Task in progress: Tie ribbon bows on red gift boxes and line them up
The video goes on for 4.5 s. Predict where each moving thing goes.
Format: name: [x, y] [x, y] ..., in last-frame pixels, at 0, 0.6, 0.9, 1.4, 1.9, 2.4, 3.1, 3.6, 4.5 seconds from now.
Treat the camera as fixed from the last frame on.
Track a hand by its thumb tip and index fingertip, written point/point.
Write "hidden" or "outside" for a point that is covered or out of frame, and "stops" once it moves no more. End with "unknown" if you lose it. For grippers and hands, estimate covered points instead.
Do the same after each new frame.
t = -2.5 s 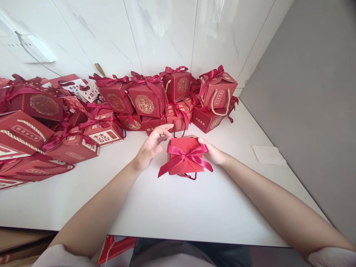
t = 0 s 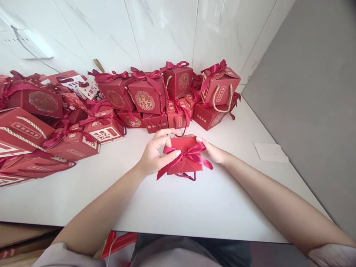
red gift box with dark red cord handles: [185, 155] [185, 155] [185, 155] [185, 156] [184, 155] [183, 155] [183, 155] [183, 155] [186, 142]
left hand: [180, 152]/[165, 155] [176, 151]/[176, 154] [175, 150]/[174, 157] [176, 149]/[172, 155] [179, 150]/[166, 152] [183, 162]/[168, 150] [183, 165]/[168, 150] [183, 164]/[167, 149] [177, 149]/[172, 124]

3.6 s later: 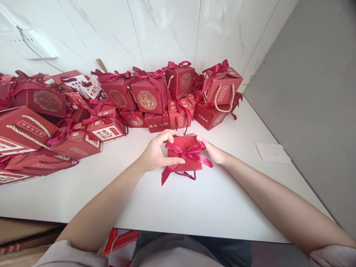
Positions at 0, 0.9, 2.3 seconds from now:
red gift box with dark red cord handles: [185, 154] [187, 141] [186, 135]
left hand: [184, 163]/[169, 148] [178, 148]/[174, 123] [170, 147]/[168, 123]
right hand: [196, 135]/[182, 140] [206, 130]/[194, 126] [209, 129]/[196, 119]

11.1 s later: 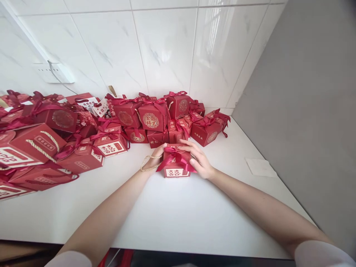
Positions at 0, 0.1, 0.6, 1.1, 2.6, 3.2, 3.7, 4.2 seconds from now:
red gift box with gold rope handles and white label: [177, 162] [178, 162] [182, 170] [181, 168] [183, 176] [183, 177] [181, 179] [180, 177]
left hand: [167, 144]/[175, 153] [169, 145]/[174, 152] [176, 162]/[174, 152] [180, 171]/[172, 166] [176, 173]/[173, 172] [176, 173]/[167, 173] [176, 168]/[165, 172] [173, 168]/[163, 174]
right hand: [188, 159]/[179, 148] [191, 151]/[182, 150] [193, 185]/[181, 167] [190, 158]/[199, 163] [193, 170]/[201, 172] [191, 167]/[191, 169] [198, 179]/[186, 171] [192, 175]/[200, 173]

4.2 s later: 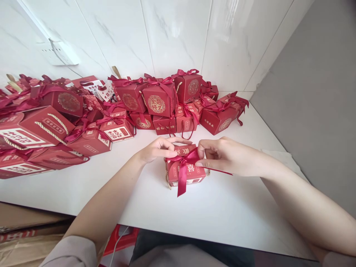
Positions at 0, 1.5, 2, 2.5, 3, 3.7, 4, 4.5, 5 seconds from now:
left hand: [179, 156]/[167, 161] [181, 149]/[169, 155] [186, 157]/[169, 158] [189, 152]/[172, 157] [184, 157]/[171, 158] [187, 159]/[172, 158] [189, 158]/[171, 159] [190, 157]/[173, 162] [192, 156]/[179, 164]
right hand: [199, 163]/[208, 162] [201, 160]/[203, 164] [195, 163]/[206, 166] [199, 172]/[209, 175] [214, 167]/[219, 162] [202, 167]/[206, 169] [196, 169]/[208, 167] [201, 168]/[216, 170] [200, 175]/[213, 179]

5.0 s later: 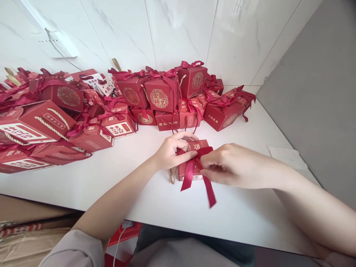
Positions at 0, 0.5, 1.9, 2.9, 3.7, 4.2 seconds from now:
red gift box with gold rope handles and white label: [192, 161] [196, 160] [188, 158] [192, 160] [184, 159] [182, 158]
left hand: [196, 152]/[183, 160] [190, 149]/[182, 158] [185, 146]/[174, 150] [183, 144]/[173, 155] [185, 138]/[177, 150] [182, 137]/[172, 147]
right hand: [204, 172]/[218, 176] [211, 160]/[209, 154] [202, 152]/[199, 159] [204, 153]/[207, 161] [190, 165]/[185, 165] [200, 168]/[199, 178]

